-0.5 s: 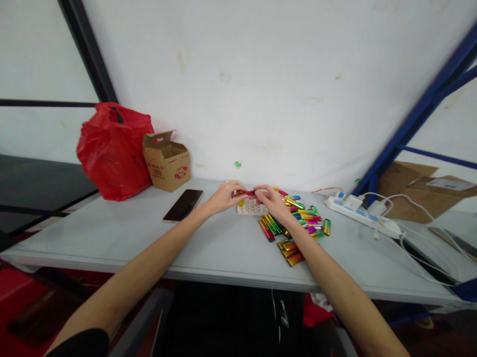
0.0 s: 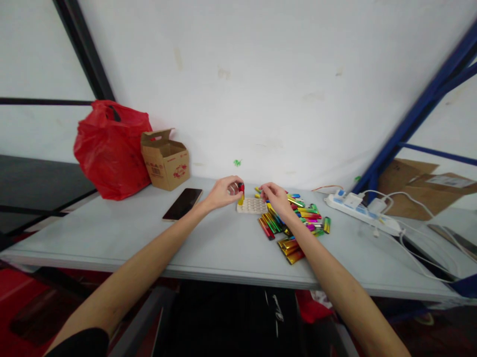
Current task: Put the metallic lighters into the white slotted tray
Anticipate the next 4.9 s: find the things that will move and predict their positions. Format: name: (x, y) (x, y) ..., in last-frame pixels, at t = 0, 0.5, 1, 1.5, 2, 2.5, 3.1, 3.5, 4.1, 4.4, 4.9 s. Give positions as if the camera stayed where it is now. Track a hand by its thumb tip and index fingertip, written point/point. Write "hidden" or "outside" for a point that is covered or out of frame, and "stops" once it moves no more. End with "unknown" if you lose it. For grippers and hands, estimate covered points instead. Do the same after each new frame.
blue and gold metallic lighter: hidden hidden hidden hidden (271, 197) (269, 187) (269, 193) (270, 194) (257, 197) (253, 192) (251, 192)
left hand: (241, 194)/(244, 187) (245, 198)/(246, 195) (245, 197)/(249, 188) (244, 203)/(248, 187) (240, 203)/(243, 185) (246, 204)/(246, 186) (248, 203)/(244, 180) (243, 191)/(242, 174) (243, 186)/(244, 183) (248, 193)/(245, 189) (250, 197)/(251, 192)
right hand: (262, 186)/(259, 190) (261, 187)/(259, 193) (264, 200)/(261, 195) (268, 200)/(266, 199) (268, 196)/(269, 197) (266, 182)/(267, 188) (265, 181)/(267, 197) (266, 183)/(267, 197) (259, 187)/(256, 192) (258, 190)/(258, 188) (257, 191)/(260, 191)

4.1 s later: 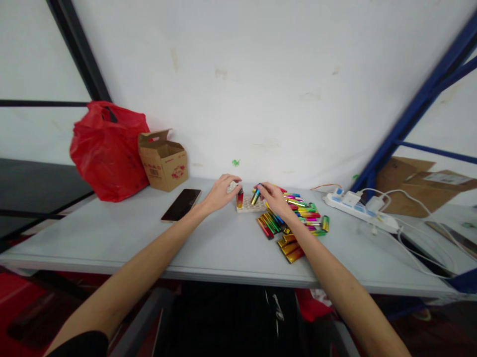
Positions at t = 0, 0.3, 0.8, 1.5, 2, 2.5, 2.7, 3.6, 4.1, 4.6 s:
blue and gold metallic lighter: (256, 196) (251, 192) (250, 191) (247, 198) (242, 190) (241, 195) (242, 199) (240, 199) (235, 199) (236, 198)
left hand: (241, 186)/(242, 183) (246, 193)/(244, 189) (249, 197)/(250, 191) (252, 200)/(252, 196) (244, 194)/(245, 190) (243, 200)/(244, 194) (243, 203)/(244, 198) (244, 207)/(247, 191) (238, 208)/(246, 192) (239, 206)/(247, 183)
right hand: (258, 187)/(255, 191) (257, 190)/(257, 188) (256, 190)/(258, 191) (253, 193)/(258, 198) (269, 179)/(261, 192) (264, 182)/(260, 195) (263, 183)/(259, 196) (265, 199)/(262, 200) (266, 200)/(267, 196) (269, 193)/(264, 187)

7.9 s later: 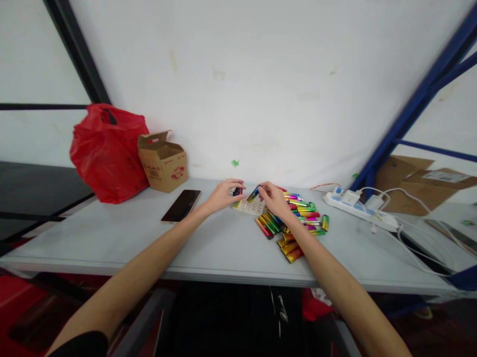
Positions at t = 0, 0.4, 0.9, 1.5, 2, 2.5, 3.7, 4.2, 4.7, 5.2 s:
blue and gold metallic lighter: (253, 194) (249, 192) (246, 185) (235, 177) (240, 190) (240, 193) (240, 192) (240, 195) stops
left hand: (246, 196)/(247, 190) (247, 196)/(247, 195) (245, 190)/(245, 187) (240, 181)/(237, 176) (242, 191)/(242, 187) (240, 193)/(241, 190) (239, 190)/(243, 186) (240, 190)/(243, 190) (241, 189)/(243, 191) (242, 189)/(246, 187)
right hand: (258, 188)/(258, 189) (255, 191)/(253, 189) (249, 203)/(251, 195) (247, 215)/(249, 196) (246, 217)/(246, 198) (246, 217)/(246, 198) (246, 217)/(245, 202) (246, 217)/(246, 198) stops

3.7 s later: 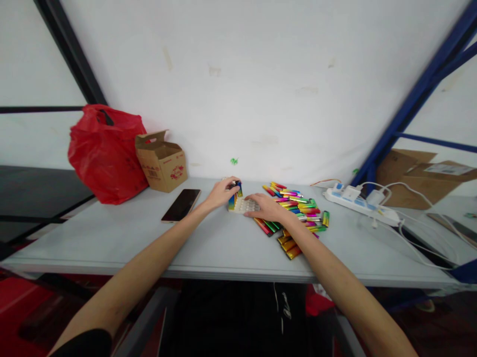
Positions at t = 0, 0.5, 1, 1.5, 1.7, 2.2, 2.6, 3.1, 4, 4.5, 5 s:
magenta and gold metallic lighter: hidden hidden hidden hidden hidden hidden hidden (282, 193) (271, 188) (267, 188) (266, 189)
left hand: (238, 188)/(242, 184) (239, 188)/(242, 188) (240, 187)/(243, 189) (241, 187)/(245, 185) (241, 189)/(244, 188) (241, 186)/(246, 188) (243, 191)/(243, 178) (243, 208)/(241, 177) stops
right hand: (245, 215)/(244, 200) (246, 215)/(245, 196) (246, 215)/(245, 196) (245, 215)/(244, 197) (246, 215)/(244, 197) (246, 214)/(245, 196) (250, 208)/(250, 192) (284, 191)/(281, 191) (263, 184)/(262, 184) (263, 176)/(261, 187) unknown

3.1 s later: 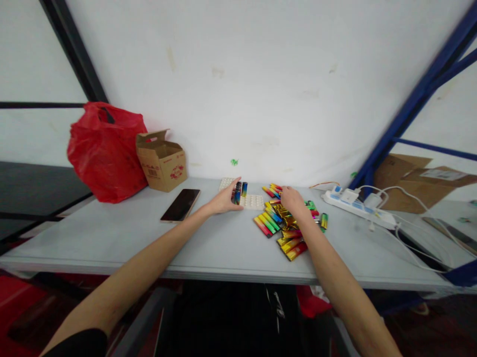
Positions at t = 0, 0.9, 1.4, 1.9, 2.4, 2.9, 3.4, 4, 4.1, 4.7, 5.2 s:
magenta and gold metallic lighter: (282, 194) (270, 190) (267, 190) (266, 190) (264, 191) (255, 197) (248, 196) (246, 197) stops
left hand: (243, 209)/(241, 178) (242, 209)/(241, 178) (242, 211)/(243, 181) (243, 211)/(244, 182) (243, 212)/(243, 181) (240, 212)/(242, 180) (240, 212)/(241, 180) (240, 212)/(241, 188) (240, 212)/(241, 192) stops
right hand: (283, 193)/(280, 193) (263, 185)/(262, 186) (264, 178)/(261, 188) unknown

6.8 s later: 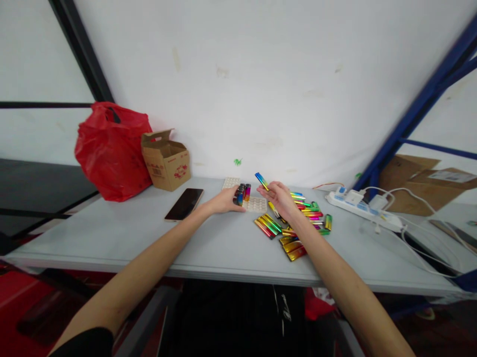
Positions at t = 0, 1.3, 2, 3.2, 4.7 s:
blue and gold metallic lighter: (262, 181) (266, 193) (260, 195) (247, 196) (246, 197)
red and gold metallic lighter: (263, 227) (263, 227) (263, 227) (263, 227) (258, 216)
right hand: (266, 186)/(272, 185) (263, 183)/(265, 197) (258, 185)/(254, 193) (247, 194)/(252, 196) (255, 223)/(257, 221)

